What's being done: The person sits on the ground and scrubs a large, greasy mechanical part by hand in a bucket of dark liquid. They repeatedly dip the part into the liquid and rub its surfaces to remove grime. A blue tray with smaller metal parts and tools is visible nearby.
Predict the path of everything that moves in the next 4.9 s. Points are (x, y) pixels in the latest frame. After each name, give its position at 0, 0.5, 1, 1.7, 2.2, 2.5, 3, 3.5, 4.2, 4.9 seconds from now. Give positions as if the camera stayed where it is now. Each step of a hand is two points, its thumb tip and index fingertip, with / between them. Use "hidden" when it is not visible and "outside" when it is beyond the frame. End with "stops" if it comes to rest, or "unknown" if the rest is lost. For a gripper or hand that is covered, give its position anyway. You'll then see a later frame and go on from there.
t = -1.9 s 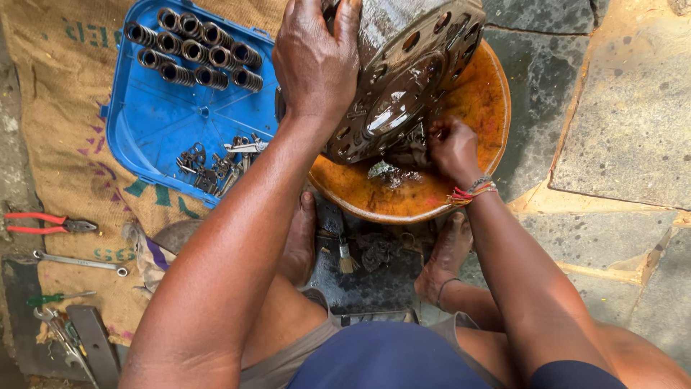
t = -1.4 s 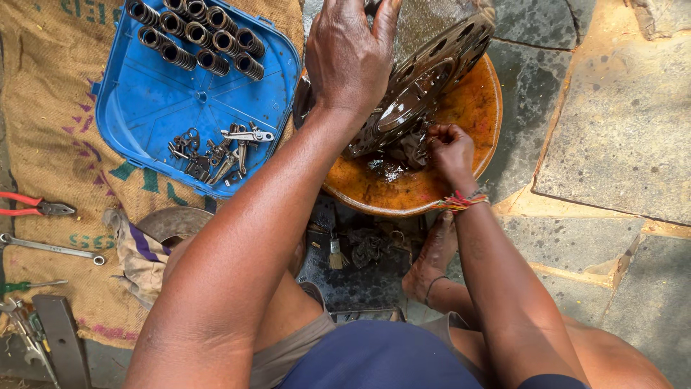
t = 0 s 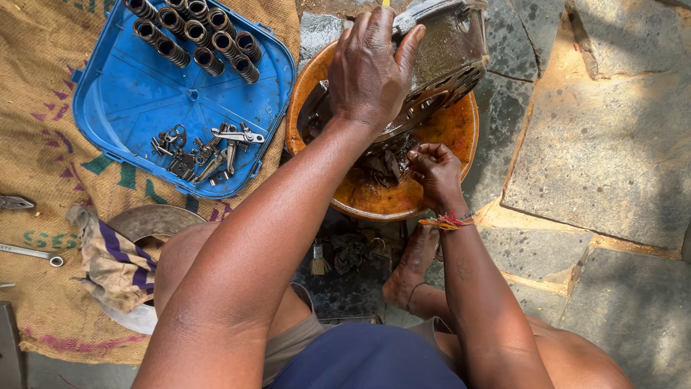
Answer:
large greasy round metal clutch housing: (419, 70) (413, 77) (413, 73) (420, 69) (417, 69) (412, 62) (420, 47) (424, 67) (429, 71) (434, 86)
left hand: (419, 30)/(390, 21) (421, 32)/(391, 7) (416, 26)/(393, 4) (419, 24)/(397, 7) (415, 22)/(393, 6) (401, 17)/(376, 12) (403, 9)/(376, 7) (409, 22)/(386, 18) (412, 21)/(388, 19) (424, 46)/(398, 35)
right hand: (413, 154)/(421, 150) (413, 157)/(418, 156) (411, 126)/(412, 109) (403, 143)/(397, 130) (378, 146)/(376, 135) (412, 163)/(403, 124) (390, 151)/(389, 108) (367, 171)/(377, 129) (369, 155)/(379, 124) (430, 120)/(425, 112)

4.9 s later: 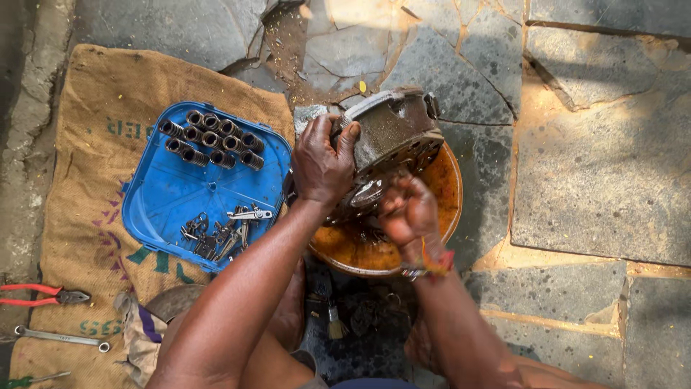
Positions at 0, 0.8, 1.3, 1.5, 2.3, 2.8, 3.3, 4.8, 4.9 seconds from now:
large greasy round metal clutch housing: (376, 151) (374, 160) (374, 152) (372, 156) (378, 150) (385, 143) (385, 140) (364, 162) (372, 166)
left hand: (358, 124)/(339, 119) (352, 123)/(336, 121) (360, 120)/(342, 118) (356, 124)/(338, 120) (366, 121)/(349, 121) (373, 117)/(355, 112) (371, 108)/(351, 106) (360, 123)/(366, 135) (359, 124)/(365, 135)
right hand: (400, 175)/(395, 169) (407, 220)/(396, 189) (364, 236)/(362, 199) (388, 231)/(377, 196) (391, 187)/(388, 182) (418, 165)/(417, 163) (419, 165)/(417, 159) (369, 169)/(372, 159) (389, 155)/(394, 144)

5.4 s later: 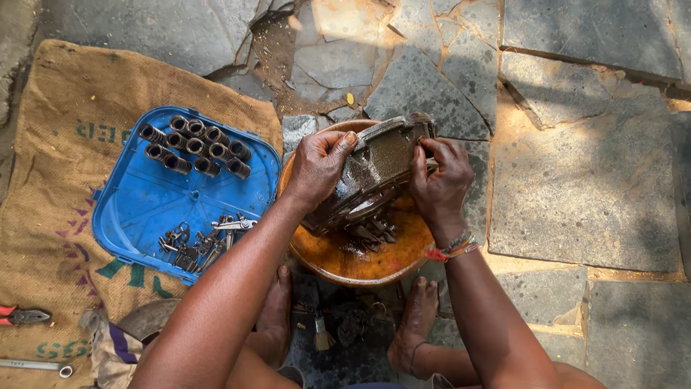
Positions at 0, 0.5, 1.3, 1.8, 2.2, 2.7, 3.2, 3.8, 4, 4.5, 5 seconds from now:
large greasy round metal clutch housing: (365, 175) (365, 183) (364, 174) (373, 184) (372, 186) (378, 190) (369, 192) (363, 198) (374, 187) (364, 199) (373, 188)
left hand: (355, 138)/(357, 149) (354, 139)/(346, 157) (348, 140)/(348, 147) (371, 144)/(352, 166) (366, 145)/(350, 166) (383, 173)/(373, 150) (379, 172)/(370, 147) (381, 173)/(374, 148) (377, 171)/(370, 149) stops
right hand: (418, 146)/(421, 139) (399, 163)/(398, 162) (418, 170)/(416, 166) (406, 170)/(404, 170) (410, 164)/(410, 161) (424, 131)/(422, 130) (402, 145)/(402, 143) (394, 151)/(394, 151) (423, 139)/(422, 140) (402, 139)/(401, 139) (398, 131)/(396, 131)

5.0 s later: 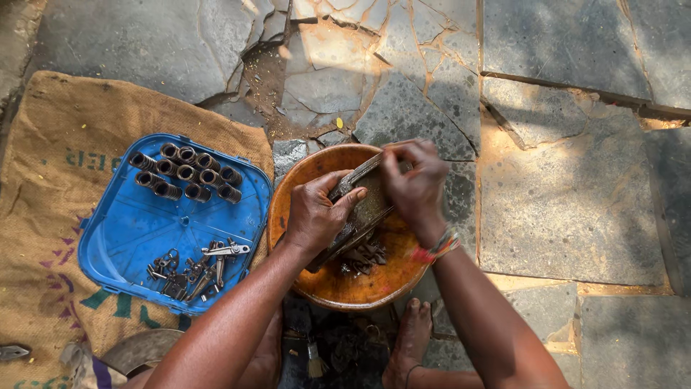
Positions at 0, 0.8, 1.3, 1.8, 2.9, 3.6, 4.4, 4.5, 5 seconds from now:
large greasy round metal clutch housing: (362, 209) (360, 210) (357, 215) (354, 213) (363, 204) (350, 218) (354, 214) (361, 204) (350, 218)
right hand: (384, 153)/(382, 153) (391, 159)/(389, 159) (384, 165)/(385, 162) (383, 170)/(382, 167) (397, 142)/(394, 146) (370, 158)/(370, 163) (376, 157)/(375, 156) (393, 141)/(391, 144) (362, 181)/(361, 175)

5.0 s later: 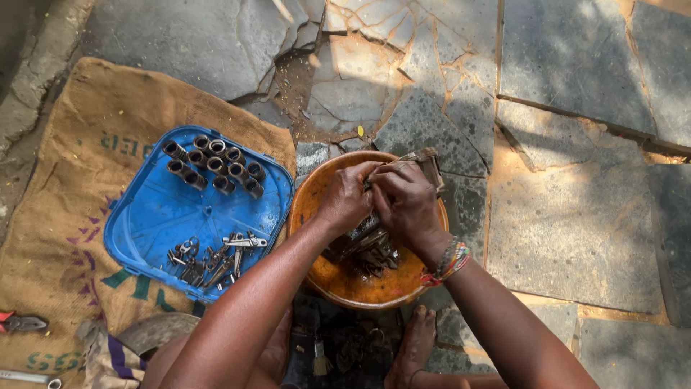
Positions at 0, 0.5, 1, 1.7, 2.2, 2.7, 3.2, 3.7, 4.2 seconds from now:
large greasy round metal clutch housing: (369, 219) (368, 216) (372, 209) (371, 221) (376, 206) (369, 215) (376, 207) (375, 209) (368, 219)
left hand: (384, 193)/(386, 169) (374, 202)/(365, 188) (375, 201)/(361, 187) (378, 202)/(367, 187) (380, 198)/(361, 188) (378, 191)/(365, 179) (375, 201)/(361, 180) (375, 203)/(361, 177) (379, 207)/(358, 184)
right hand: (386, 184)/(385, 179) (374, 184)/(375, 182) (389, 157)/(390, 158) (362, 177)/(363, 178) (385, 156)/(387, 156) (365, 180)/(366, 177) (399, 149)/(401, 160) (384, 148)/(387, 157) (360, 185)/(364, 185)

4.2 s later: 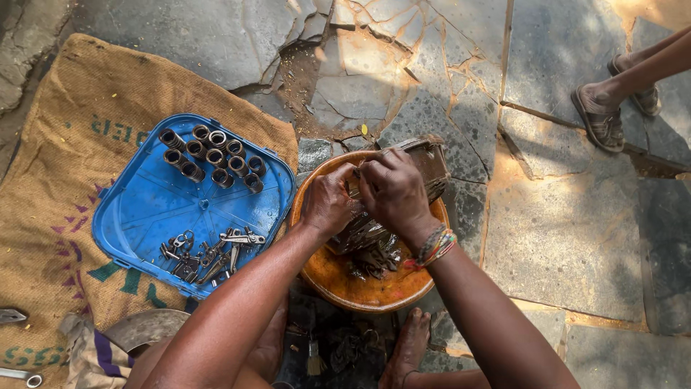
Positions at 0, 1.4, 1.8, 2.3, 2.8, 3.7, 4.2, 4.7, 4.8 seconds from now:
large greasy round metal clutch housing: (369, 214) (380, 200) (385, 189) (391, 180) (385, 188) (380, 199) (375, 194) (384, 186) (390, 179)
left hand: (382, 202)/(360, 178) (378, 216)/(357, 187) (380, 206)/(358, 180) (375, 184)/(362, 170) (368, 180)/(357, 180) (374, 166)/(374, 168) (370, 162)/(372, 164) stops
right hand: (365, 179)/(369, 180) (419, 171)/(418, 169) (427, 158)/(425, 158) (389, 206)/(391, 200) (424, 166)/(420, 171) (392, 187)/(394, 181) (386, 174)/(389, 171) (369, 190)/(372, 185) (363, 204)/(364, 196)

